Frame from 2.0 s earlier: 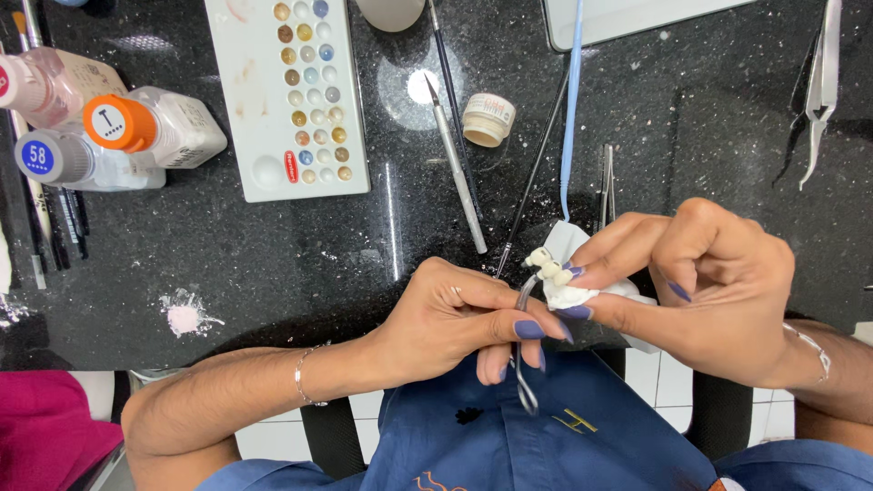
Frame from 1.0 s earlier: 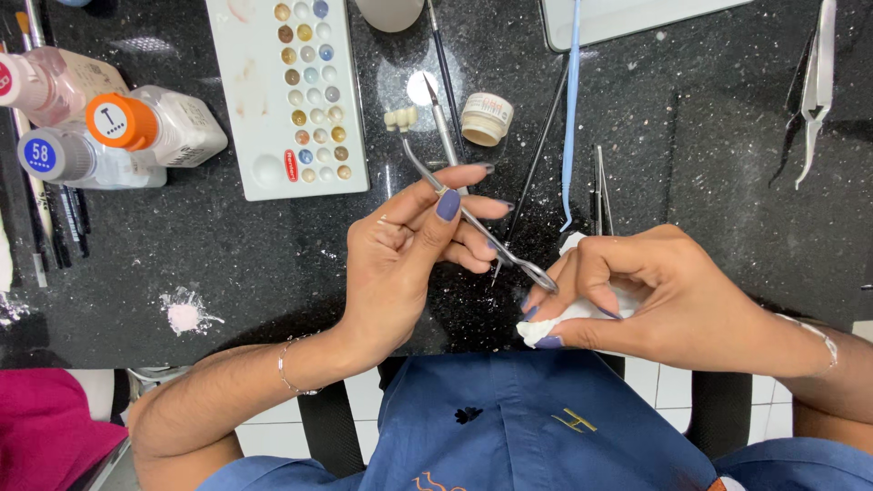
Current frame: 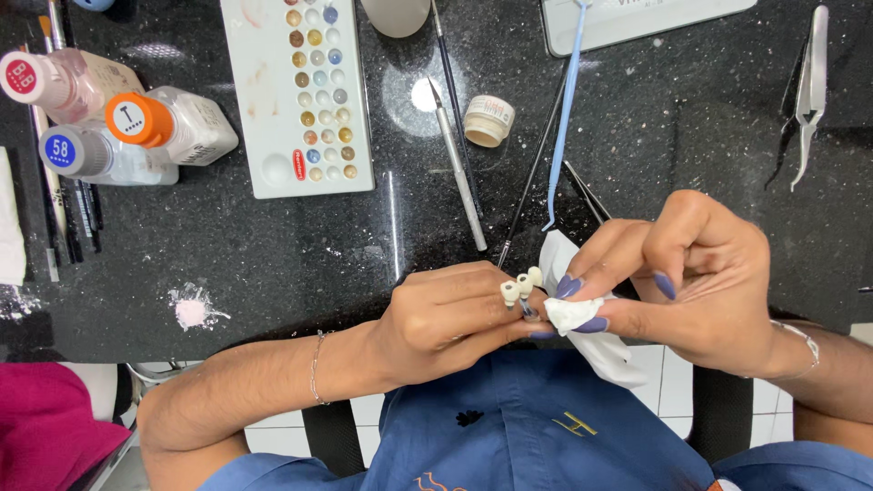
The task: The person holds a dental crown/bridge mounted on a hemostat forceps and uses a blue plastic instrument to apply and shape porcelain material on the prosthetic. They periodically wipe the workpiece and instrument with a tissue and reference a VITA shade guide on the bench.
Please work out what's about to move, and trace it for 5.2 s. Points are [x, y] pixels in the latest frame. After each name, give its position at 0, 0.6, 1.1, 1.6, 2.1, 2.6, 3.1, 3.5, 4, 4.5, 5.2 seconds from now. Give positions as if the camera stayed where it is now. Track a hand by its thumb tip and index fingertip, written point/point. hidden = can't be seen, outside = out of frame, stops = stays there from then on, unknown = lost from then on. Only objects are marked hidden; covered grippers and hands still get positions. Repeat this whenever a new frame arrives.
steel hemostat forceps with dental bridge: [528, 311] [534, 313] [536, 327] [541, 336] [539, 340] [537, 341] [532, 342] [531, 345] [531, 346] stops
white tissue: [584, 325] [589, 342] [588, 349] [591, 356] [586, 359] stops
left hand: [537, 332]/[525, 314] [541, 341]/[543, 308] [534, 336]/[543, 305] [534, 331]/[545, 306] [528, 337]/[540, 313] [523, 339]/[539, 316] [529, 335]/[540, 312] [529, 336]/[537, 311] [528, 336]/[539, 311] [522, 338]/[537, 317] [520, 341]/[538, 317]
right hand: [600, 312]/[666, 276] [602, 332]/[672, 303] [604, 343]/[677, 312] [605, 348]/[676, 317] [604, 353]/[673, 321] [601, 355]/[669, 320] [597, 353]/[670, 322] [598, 353]/[670, 320] [598, 354]/[673, 318] [593, 361]/[669, 325] [596, 361]/[671, 323]

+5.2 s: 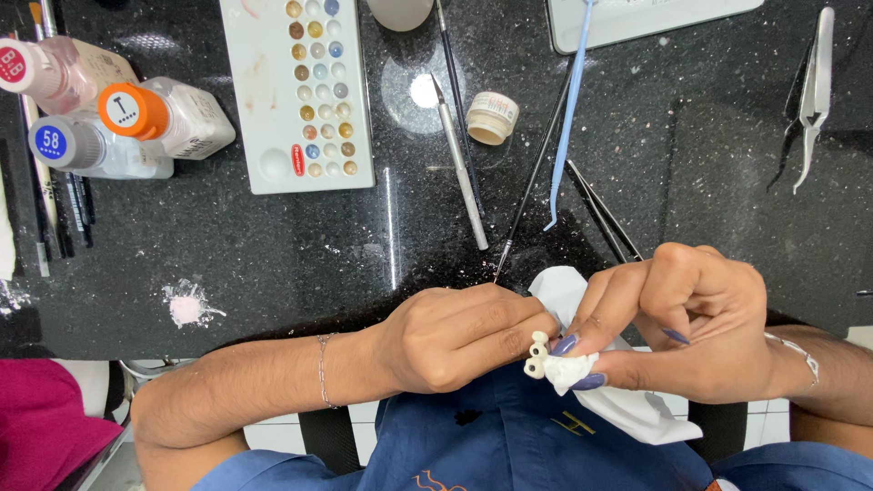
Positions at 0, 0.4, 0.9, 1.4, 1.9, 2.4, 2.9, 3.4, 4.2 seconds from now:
steel hemostat forceps with dental bridge: [536, 356] [538, 357] [538, 357] [539, 354] [536, 354] [538, 326] [537, 342] [528, 301] [510, 292]
white tissue: [589, 366] [590, 367] [590, 365] [592, 364] [593, 360] [630, 358] [733, 139] [764, 98] [764, 98]
left hand: [524, 344]/[543, 319] [526, 343]/[542, 321] [523, 344]/[542, 323] [528, 340]/[547, 319] [532, 341]/[551, 318] [550, 349]/[549, 324] [537, 361]/[544, 348] [528, 316]/[541, 304] [514, 313]/[523, 300]
right hand: [601, 365]/[680, 327] [601, 365]/[680, 327] [606, 362]/[686, 323] [605, 362]/[682, 323] [608, 360]/[683, 322] [648, 345]/[738, 310] [708, 166]/[720, 161] [563, 173]/[568, 173] [602, 125]/[613, 114]

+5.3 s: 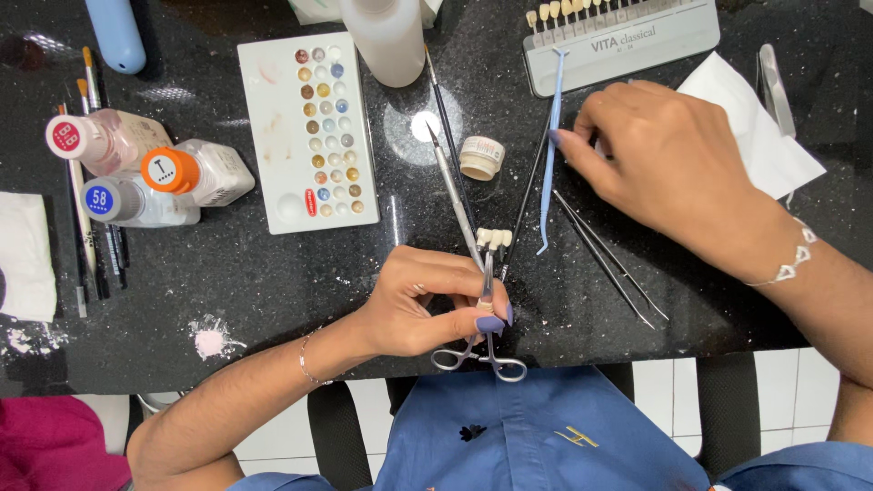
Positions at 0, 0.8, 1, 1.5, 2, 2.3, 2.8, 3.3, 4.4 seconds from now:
steel hemostat forceps with dental bridge: [486, 303] [479, 264] [476, 247] [469, 229] [477, 237] [473, 238] [480, 245] [478, 242] [472, 234]
blue plastic instrument: [552, 147] [586, 136] [614, 111] [634, 86] [666, 135] [643, 179] [633, 219] [624, 202] [636, 193]
thin black brush: [525, 198] [558, 205] [558, 192] stops
left hand: [491, 317]/[499, 308] [489, 275]/[495, 267] [486, 259]/[491, 252] [477, 241]/[487, 229] [477, 247]/[490, 228] [476, 246]/[489, 232] [479, 249]/[494, 241] [479, 246]/[494, 238] [475, 239]/[488, 235]
right hand: [560, 142]/[595, 138] [603, 94]/[566, 81] [626, 100]/[595, 87] [607, 105]/[577, 117] [626, 146]/[623, 128] [595, 186]/[593, 169] [581, 234]/[593, 199] [575, 205]/[572, 191] [608, 188]/[602, 174]

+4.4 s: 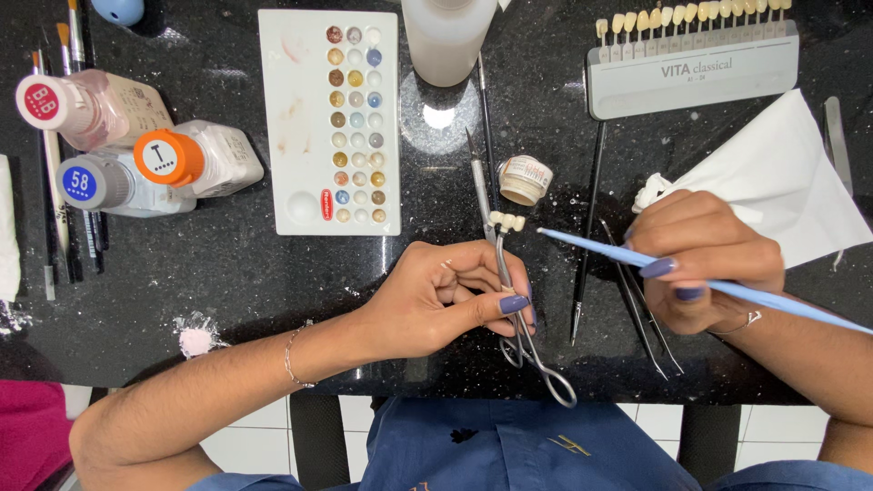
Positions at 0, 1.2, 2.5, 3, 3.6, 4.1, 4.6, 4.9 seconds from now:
blue plastic instrument: [703, 280] [654, 267] [663, 303] [662, 303] [675, 309] [665, 306] [679, 305] [664, 265]
left hand: [512, 299]/[525, 294] [502, 284]/[513, 276] [513, 303]/[526, 297] stops
right hand: [680, 277]/[672, 256] [589, 238]/[601, 232] [606, 300]/[623, 281] [603, 299]/[622, 281] [620, 307]/[635, 285] [606, 300]/[622, 282] [625, 302]/[648, 282] [627, 283]/[638, 266]

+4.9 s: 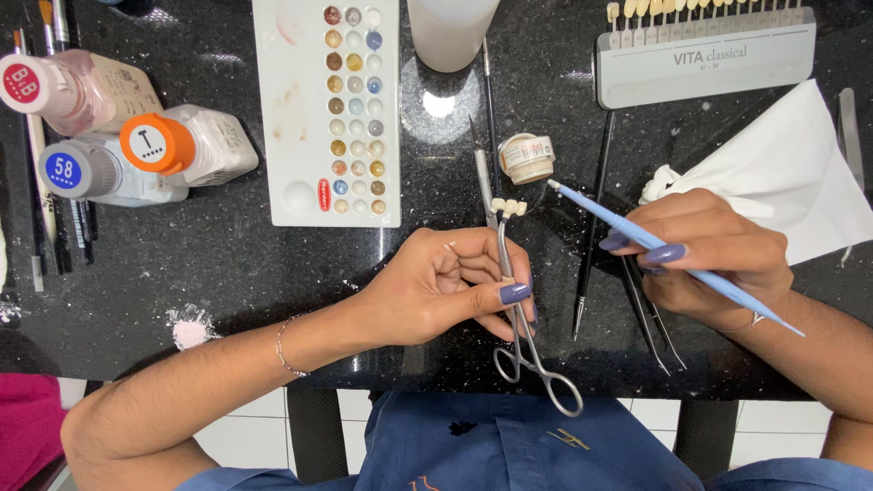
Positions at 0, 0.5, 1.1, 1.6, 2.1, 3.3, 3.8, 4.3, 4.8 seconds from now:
blue plastic instrument: [675, 258] [692, 260] [690, 262] [690, 258] [692, 253] [693, 251] [705, 248] [694, 250] [672, 237]
left hand: [514, 292]/[528, 285] [509, 286]/[526, 280] [509, 284]/[526, 279] [509, 286]/[527, 279] [509, 288]/[527, 281] [513, 292]/[529, 284] [518, 297]/[535, 292] [500, 278]/[527, 278] [492, 269]/[517, 271]
right hand: [636, 276]/[648, 258] [634, 261]/[648, 231] [630, 259]/[639, 232] [633, 256]/[645, 230] [638, 254]/[647, 230] [644, 249]/[651, 223] [683, 262]/[700, 231] [655, 254]/[691, 229] [628, 244]/[665, 214]

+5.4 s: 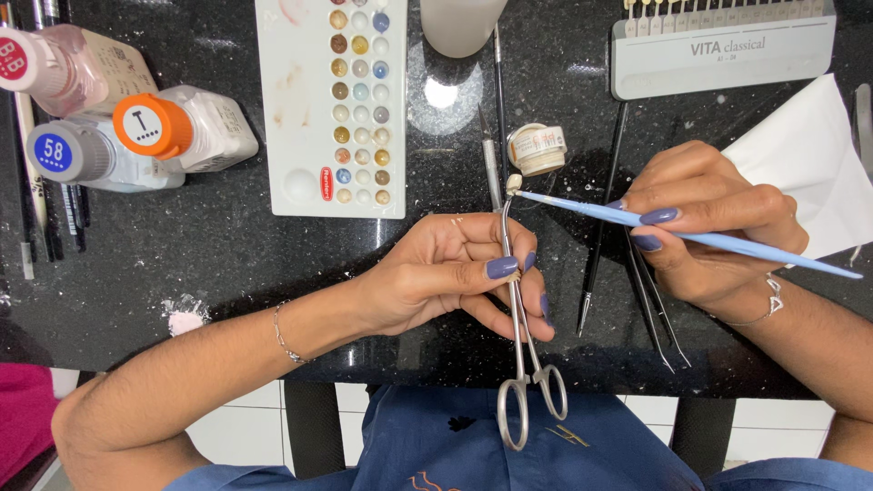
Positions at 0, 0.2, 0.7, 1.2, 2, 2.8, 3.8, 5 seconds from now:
blue plastic instrument: [686, 233] [689, 233] [703, 230] [697, 235] [689, 236] [689, 236] [697, 242] [697, 241]
right hand: [639, 239]/[668, 211] [640, 236]/[675, 208] [659, 228]/[703, 207] [658, 241]/[667, 214] [643, 239]/[658, 215] [645, 244]/[659, 216] [654, 243]/[667, 218] [654, 248]/[667, 220]

